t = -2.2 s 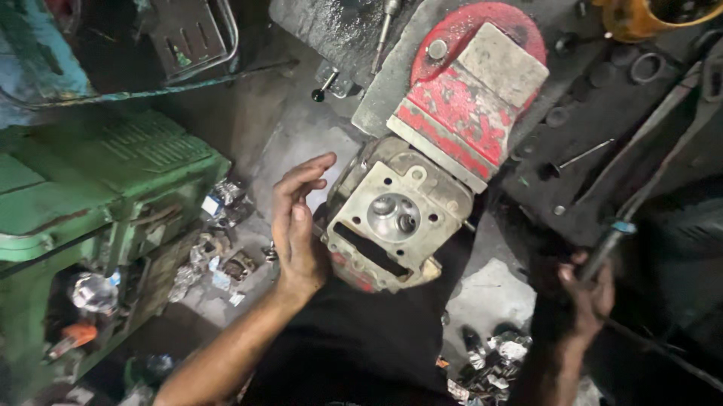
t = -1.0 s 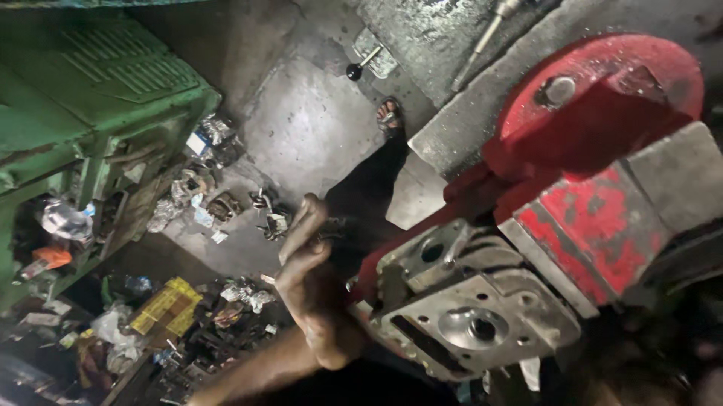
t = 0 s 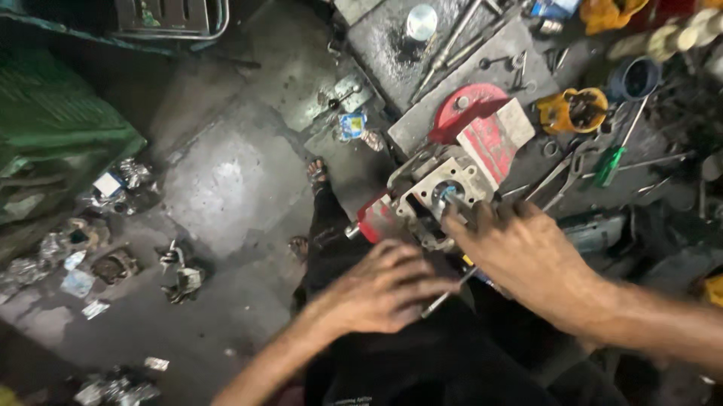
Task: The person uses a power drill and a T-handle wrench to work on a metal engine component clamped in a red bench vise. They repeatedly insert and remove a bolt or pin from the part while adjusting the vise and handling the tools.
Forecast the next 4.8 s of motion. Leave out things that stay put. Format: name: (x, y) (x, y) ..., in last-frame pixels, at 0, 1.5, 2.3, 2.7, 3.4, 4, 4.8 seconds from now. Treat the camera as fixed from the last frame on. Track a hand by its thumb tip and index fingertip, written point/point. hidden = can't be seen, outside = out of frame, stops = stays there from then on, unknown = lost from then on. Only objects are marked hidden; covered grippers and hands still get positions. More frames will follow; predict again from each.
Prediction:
T-handle wrench with blue cutter tip: (463, 226) (457, 210) (459, 201) (468, 225) (577, 304) (536, 196) (535, 174)
left hand: (414, 294)/(445, 274) (407, 307)/(384, 203) (457, 252)/(426, 253) (436, 294)/(422, 190) (499, 98)/(500, 80) (417, 190)/(419, 185) (435, 174)/(432, 164)
right hand: (486, 236)/(459, 204) (486, 262)/(472, 190) (505, 246)/(500, 185) (494, 295)/(489, 224) (578, 283)/(559, 263) (508, 193)/(507, 191) unknown

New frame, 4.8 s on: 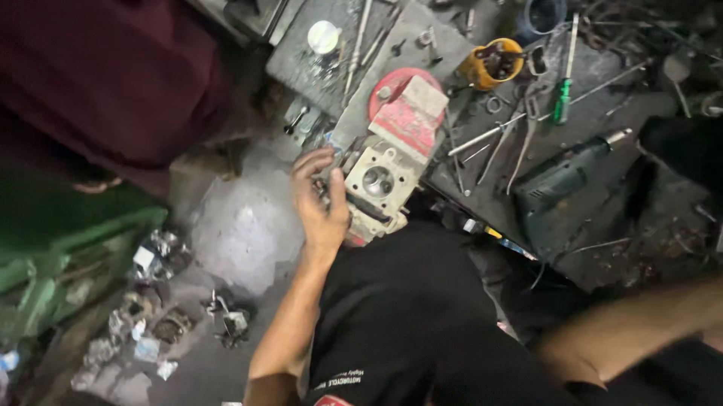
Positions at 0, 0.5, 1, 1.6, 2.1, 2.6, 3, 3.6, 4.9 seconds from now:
black rag: hidden (394, 152) (383, 213) (428, 208) (381, 177) (464, 174) (360, 177) (543, 141) (541, 126)
metal engine valve: (473, 156) (473, 156) (473, 156) (473, 156) (473, 156) (473, 156) (473, 156) (473, 156) (380, 162)
left hand: (337, 172)/(328, 164) (313, 195)/(292, 180) (229, 212)/(211, 198) (268, 216)/(259, 204) (294, 208)/(287, 198) (282, 211)/(269, 205) (288, 220)/(275, 212) (279, 240)/(267, 234) (353, 161)/(351, 141)

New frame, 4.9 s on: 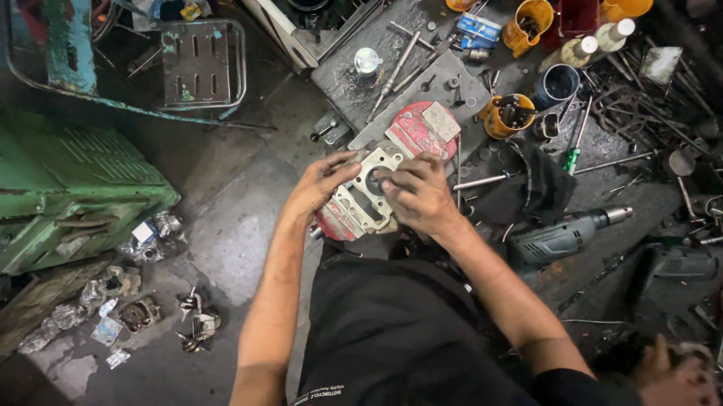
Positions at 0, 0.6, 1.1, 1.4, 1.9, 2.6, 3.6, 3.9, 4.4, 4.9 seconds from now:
left hand: (358, 169)/(361, 156) (365, 166)/(366, 161) (365, 167)/(366, 164) (365, 167)/(367, 163) (365, 165)/(367, 161) (368, 164)/(370, 161) (368, 167)/(370, 162) (366, 167)/(368, 162) (368, 168)/(368, 159) (371, 169)/(357, 140)
right hand: (389, 184)/(397, 189) (376, 207)/(378, 183) (376, 213)/(378, 188) (390, 222)/(390, 188) (382, 222)/(383, 183) (394, 209)/(394, 185) (387, 230)/(384, 195) (381, 229)/(382, 191) (381, 237)/(380, 195) (395, 215)/(400, 195)

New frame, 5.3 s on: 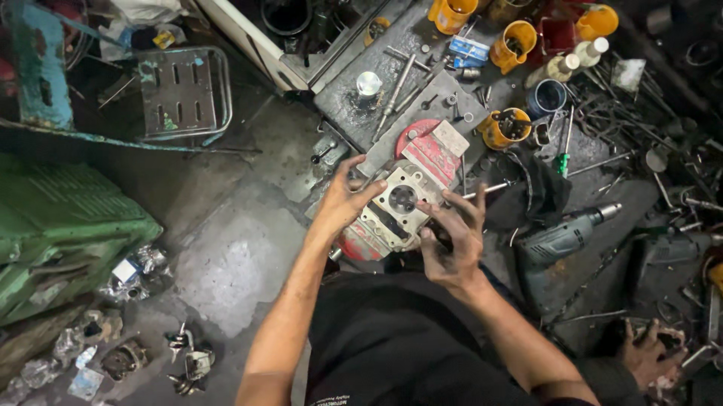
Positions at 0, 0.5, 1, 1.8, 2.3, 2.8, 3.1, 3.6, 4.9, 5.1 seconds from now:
T-handle wrench with blue cutter tip: (490, 189) (490, 189) (490, 189) (490, 189) (490, 189) (490, 189) (490, 189) hidden (486, 204) (497, 190)
metal engine valve: (403, 201) (404, 202) (399, 194) (399, 187) (402, 194) (407, 202) (409, 197) (459, 201) (485, 208) (488, 208)
left hand: (382, 188)/(359, 160) (388, 187)/(358, 153) (381, 186)/(363, 163) (375, 184)/(358, 163) (375, 181)/(358, 159) (374, 183)/(351, 159) (377, 184)/(352, 160) (376, 183)/(356, 159) (379, 182)/(368, 165) (393, 206)/(388, 197)
right hand: (413, 225)/(421, 200) (408, 231)/(411, 198) (403, 228)/(410, 210) (408, 208)/(407, 187) (418, 211)/(417, 197) (414, 219)/(420, 196) (413, 219)/(424, 178) (487, 205)/(490, 187) (479, 228)/(477, 201) (507, 218)/(502, 199)

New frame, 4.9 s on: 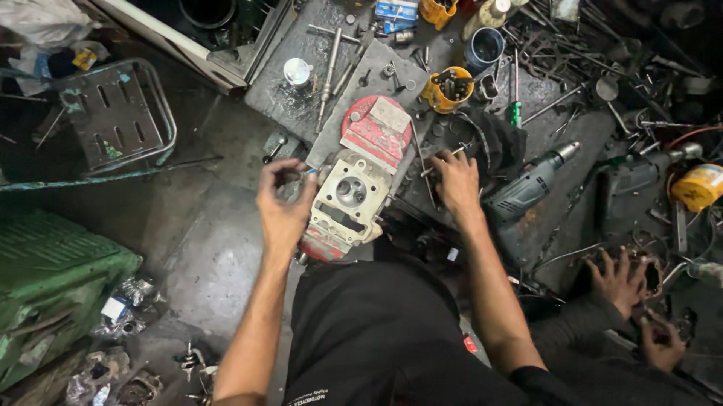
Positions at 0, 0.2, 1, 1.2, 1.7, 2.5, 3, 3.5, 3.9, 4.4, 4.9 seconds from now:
T-handle wrench with blue cutter tip: (444, 161) (449, 147) (398, 215) (425, 208) (412, 214) (398, 220) (383, 212) (404, 224) (448, 217) (398, 225) (430, 227)
left hand: (315, 177)/(297, 163) (330, 203)/(322, 195) (383, 220)/(371, 195) (352, 219)/(349, 211) (336, 192)/(331, 171) (323, 188)/(311, 166) (351, 260)/(348, 253) (375, 309)/(338, 284) (455, 174)/(459, 130) (393, 257)/(375, 263) (403, 215)/(391, 168)
right hand: (442, 188)/(434, 161) (464, 174)/(455, 156) (416, 226)/(395, 212) (422, 222)/(414, 198) (405, 228)/(391, 201) (388, 255)/(364, 215) (415, 177)/(413, 114) (412, 235)/(367, 197) (406, 236)/(408, 190) (414, 242)/(386, 196) (417, 243)/(412, 222)

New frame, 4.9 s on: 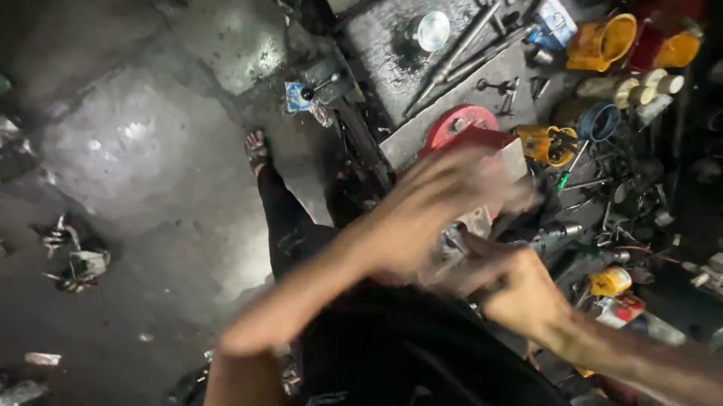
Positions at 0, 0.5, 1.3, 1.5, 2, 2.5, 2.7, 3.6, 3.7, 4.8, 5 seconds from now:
T-handle wrench with blue cutter tip: (472, 259) (479, 257) (494, 266) (474, 259) (511, 247) (527, 191) stops
short dark metal rod tool: hidden hidden hidden hidden (592, 188) (592, 188) (571, 190) (571, 189) (576, 195) (485, 307) (475, 322)
left hand: (500, 266)/(518, 213) (492, 278)/(457, 261) (540, 266)/(532, 243) (581, 242)/(578, 225) (315, 211)/(313, 209) (393, 207)/(392, 201) (401, 201)/(400, 194) (311, 164)/(309, 163) (316, 162)/(314, 161) (426, 222)/(422, 189) (426, 214)/(420, 185)
right hand: (470, 280)/(467, 251) (544, 298)/(558, 237) (488, 256)/(461, 264) (523, 302)/(494, 288) (499, 269)/(500, 259) (521, 172)/(537, 166) (538, 169)/(544, 165) (548, 190)/(575, 191) (555, 203)/(589, 200) (455, 250)/(466, 259) (448, 256)/(457, 254)

